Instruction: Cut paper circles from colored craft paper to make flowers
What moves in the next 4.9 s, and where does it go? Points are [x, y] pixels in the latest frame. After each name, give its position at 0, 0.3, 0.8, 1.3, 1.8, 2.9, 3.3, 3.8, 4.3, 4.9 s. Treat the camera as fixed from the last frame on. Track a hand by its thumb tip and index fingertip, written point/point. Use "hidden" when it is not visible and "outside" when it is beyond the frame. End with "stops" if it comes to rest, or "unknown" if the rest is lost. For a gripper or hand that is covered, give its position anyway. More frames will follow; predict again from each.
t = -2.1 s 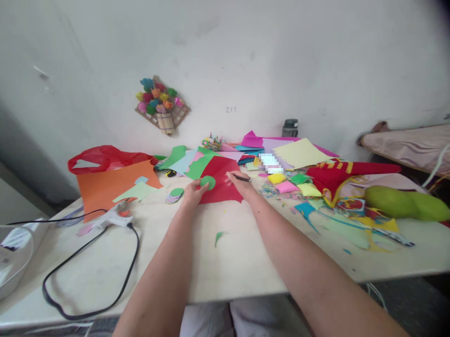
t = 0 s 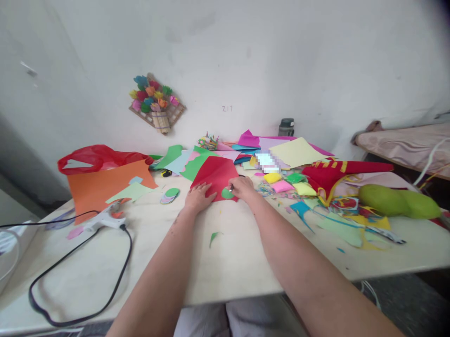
black pen: [232, 187] [231, 189] [230, 188] [230, 189] [232, 186] [239, 174] [237, 173] [233, 173] [229, 173] [228, 173]
left hand: [217, 193]/[211, 185] [222, 192]/[214, 182] [227, 194]/[221, 184] [217, 191]/[218, 182] [226, 192]/[219, 183] [226, 195]/[221, 187] [226, 197]/[223, 187] [224, 200]/[224, 190] stops
right hand: [228, 187]/[230, 189] [228, 189]/[229, 188] [228, 188]/[229, 189] [228, 188]/[229, 188] [227, 185]/[230, 187] [229, 180]/[226, 180] [225, 184]/[225, 189] [222, 187]/[222, 190] stops

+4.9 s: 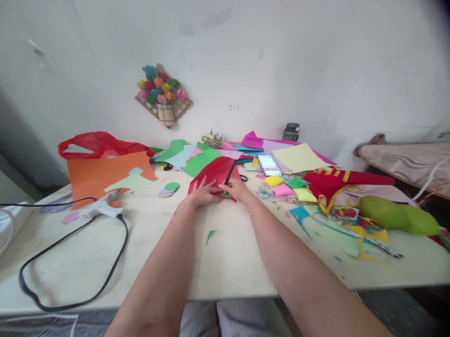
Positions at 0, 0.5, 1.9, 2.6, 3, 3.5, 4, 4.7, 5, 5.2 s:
left hand: [223, 200]/[223, 190] [222, 201]/[222, 189] [226, 192]/[220, 183] stops

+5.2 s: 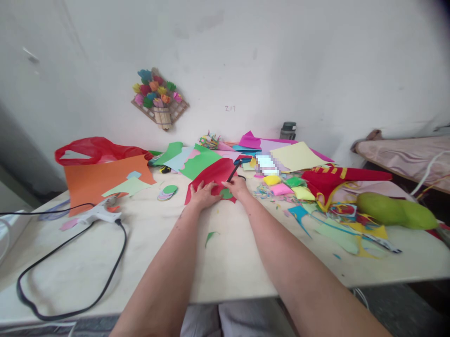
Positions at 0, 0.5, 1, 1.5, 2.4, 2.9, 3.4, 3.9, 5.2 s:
right hand: [221, 182]/[225, 186] [224, 182]/[225, 185] [224, 182]/[225, 184] [223, 182]/[225, 185] [225, 181]/[225, 184] [224, 182]/[225, 185] [227, 182]/[226, 183] [230, 182]/[230, 182] [234, 182]/[232, 183]

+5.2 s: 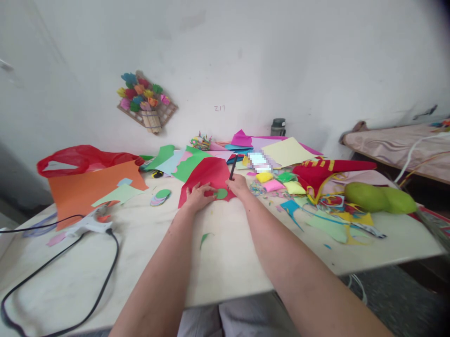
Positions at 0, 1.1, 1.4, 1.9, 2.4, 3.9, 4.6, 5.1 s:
right hand: [227, 182]/[225, 183] [226, 181]/[228, 182] [225, 182]/[228, 182] [225, 182]/[228, 183] [225, 182]/[228, 182] [226, 185]/[227, 185] [221, 187]/[224, 189] [219, 189]/[223, 191]

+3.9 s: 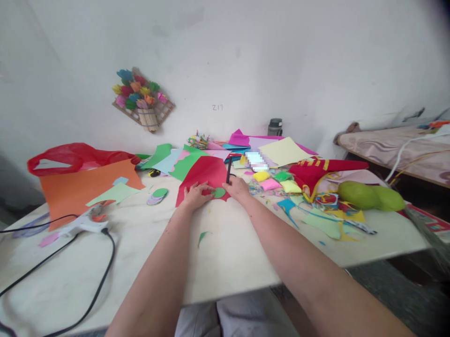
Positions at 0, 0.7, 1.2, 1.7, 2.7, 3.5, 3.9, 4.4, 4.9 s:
right hand: [223, 183]/[225, 184] [218, 185]/[222, 188] [217, 188]/[221, 190] [217, 188]/[220, 190] [220, 187]/[222, 189] [224, 184]/[224, 186] [213, 190]/[215, 192] stops

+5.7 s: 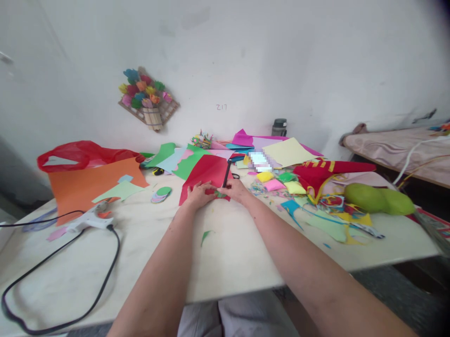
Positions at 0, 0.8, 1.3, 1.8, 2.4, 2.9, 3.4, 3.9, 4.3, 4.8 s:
green paper circle: [221, 194] [220, 194] [219, 195] [220, 195] [219, 195] [221, 193] [221, 192] [189, 172] [172, 191] [162, 191]
black pen: [226, 175] [229, 172] [225, 175] [223, 176] [223, 175] [235, 169] [243, 172] [240, 181] [239, 183] [234, 187]
left hand: [217, 195]/[216, 190] [216, 196]/[217, 190] [216, 199]/[216, 189] [215, 200]/[215, 188] [216, 200]/[215, 189] [216, 194]/[217, 188] [223, 194]/[214, 192] [190, 174]/[191, 177] [170, 182]/[159, 178] [190, 183]/[186, 182]
right hand: [218, 190]/[220, 190] [215, 184]/[217, 188] [212, 188]/[213, 187] [211, 189]/[213, 188] [213, 189]/[214, 187] [221, 180]/[223, 184] [228, 173]/[227, 175] [230, 176]/[227, 174] [234, 177]/[233, 173] [234, 185]/[237, 180]

